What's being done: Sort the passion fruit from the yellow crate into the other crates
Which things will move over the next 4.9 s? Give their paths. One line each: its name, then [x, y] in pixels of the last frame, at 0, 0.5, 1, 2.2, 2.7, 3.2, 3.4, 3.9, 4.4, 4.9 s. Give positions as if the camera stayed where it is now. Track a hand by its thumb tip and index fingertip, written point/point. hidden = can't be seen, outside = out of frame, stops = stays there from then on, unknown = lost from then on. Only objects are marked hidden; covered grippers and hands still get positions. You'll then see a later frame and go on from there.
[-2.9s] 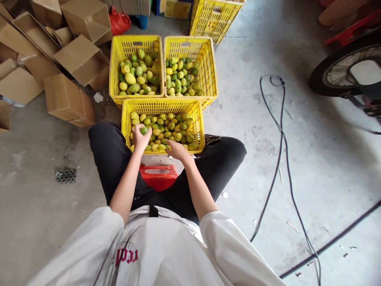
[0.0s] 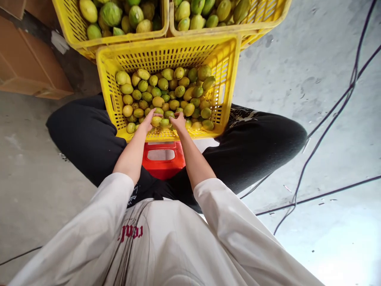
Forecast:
small yellow fruit: hidden hidden hidden [159, 128] [167, 117] stops
right hand: [171, 118]/[174, 113] [166, 118]/[167, 113] [164, 117]/[167, 114] [174, 96]/[169, 99] [189, 102]/[190, 98] [190, 98]/[191, 98] [189, 98]/[193, 97] [189, 98]/[196, 92] [189, 94]/[195, 88] [176, 101]/[180, 95]

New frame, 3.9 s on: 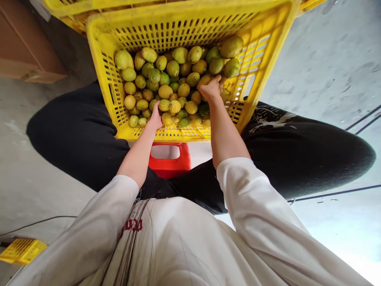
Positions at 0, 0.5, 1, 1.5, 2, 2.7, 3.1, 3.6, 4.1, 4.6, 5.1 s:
large bumpy yellow fruit: [204, 82] [201, 79] [197, 83] [190, 101] [182, 120] [181, 140] [190, 144] [190, 160] [209, 209] [226, 243] [223, 213]
small yellow fruit: [174, 107] [175, 110] [173, 111] [168, 112] [161, 113] [161, 126] [162, 121] [162, 131] [140, 144] [140, 153] [143, 159]
left hand: [161, 95]/[168, 104] [157, 99]/[170, 105] [172, 102]/[173, 102] [170, 105]/[171, 106] [161, 102]/[162, 99] [158, 114]/[166, 116] [153, 118]/[165, 106] [150, 115]/[164, 116] [121, 131]/[141, 133] [116, 146]/[139, 132] [134, 151]/[145, 144]
right hand: [201, 85]/[211, 77] [202, 81]/[210, 73] [186, 89]/[191, 81] unknown

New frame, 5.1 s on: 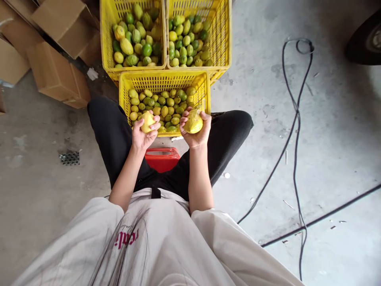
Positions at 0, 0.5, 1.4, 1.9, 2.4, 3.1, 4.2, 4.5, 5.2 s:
large bumpy yellow fruit: [193, 122] [185, 117] [188, 117] [183, 120] [187, 123] [189, 118] [184, 119] stops
small yellow fruit: [147, 122] [152, 119] [154, 120] [156, 124] [150, 125] [150, 121] [157, 126] [157, 125] [154, 123]
left hand: [143, 111]/[149, 109] [143, 114]/[149, 103] [148, 112]/[154, 106] [148, 114]/[158, 109] [145, 112]/[152, 110] [143, 110]/[152, 107] [157, 116]/[158, 115] [154, 114]/[157, 111] [146, 112]/[160, 114]
right hand: [199, 108]/[193, 108] [194, 109]/[183, 105] [197, 108]/[185, 104] [194, 110]/[182, 105] [194, 110]/[187, 103] [198, 108]/[194, 99] [192, 110]/[186, 104] [190, 110]/[181, 103] [189, 109]/[183, 103]

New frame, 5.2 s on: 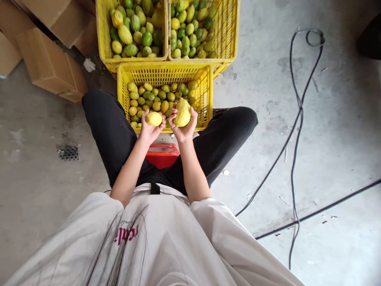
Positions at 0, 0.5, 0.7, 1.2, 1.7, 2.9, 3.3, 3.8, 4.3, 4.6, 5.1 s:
large bumpy yellow fruit: [182, 113] [181, 112] [194, 113] [182, 114] [183, 119] [177, 114] [173, 111] [181, 115] [176, 118] [184, 115] [177, 119]
small yellow fruit: [154, 119] [156, 119] [159, 117] [158, 122] [153, 122] [152, 117] [152, 116] [147, 115] [156, 121] [153, 115] [157, 118]
left hand: [146, 107]/[159, 109] [150, 108]/[159, 109] [150, 107]/[160, 107] [153, 107]/[163, 113] [151, 108]/[159, 111] [146, 111]/[153, 109] [146, 111]/[148, 105] [139, 111]/[148, 103] [151, 111]/[158, 110] [145, 110]/[153, 104] [149, 110]/[159, 107]
right hand: [190, 104]/[184, 98] [194, 105]/[184, 101] [200, 108]/[191, 98] [191, 105]/[183, 97] [192, 104]/[186, 105] [181, 107]/[173, 112] [176, 104]/[172, 105] [188, 103]/[182, 103] [184, 104]/[176, 105] [192, 103]/[183, 97] [184, 100]/[173, 104]

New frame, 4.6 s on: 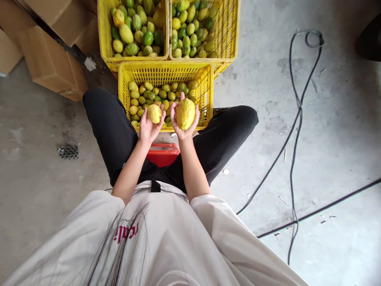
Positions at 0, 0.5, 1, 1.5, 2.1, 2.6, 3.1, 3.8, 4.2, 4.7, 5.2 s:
large bumpy yellow fruit: [185, 114] [178, 117] [182, 115] [178, 116] [177, 116] [179, 113] [178, 115] [175, 109] [177, 114] [175, 109] [174, 115]
left hand: [146, 108]/[154, 102] [150, 109]/[160, 106] [147, 108]/[153, 106] [147, 110]/[157, 106] [152, 108]/[158, 107] [150, 111]/[158, 104] [152, 109]/[157, 104] [147, 107]/[152, 101] [153, 109]/[161, 103] [147, 109]/[155, 101] [154, 107]/[158, 105]
right hand: [193, 102]/[184, 96] [185, 99]/[174, 103] [190, 104]/[182, 102] [188, 105]/[177, 103] [183, 103]/[178, 103] [186, 105]/[179, 102] [183, 104]/[179, 100] [184, 103]/[178, 97] [183, 103]/[176, 100] [184, 104]/[175, 99] [179, 103]/[175, 102]

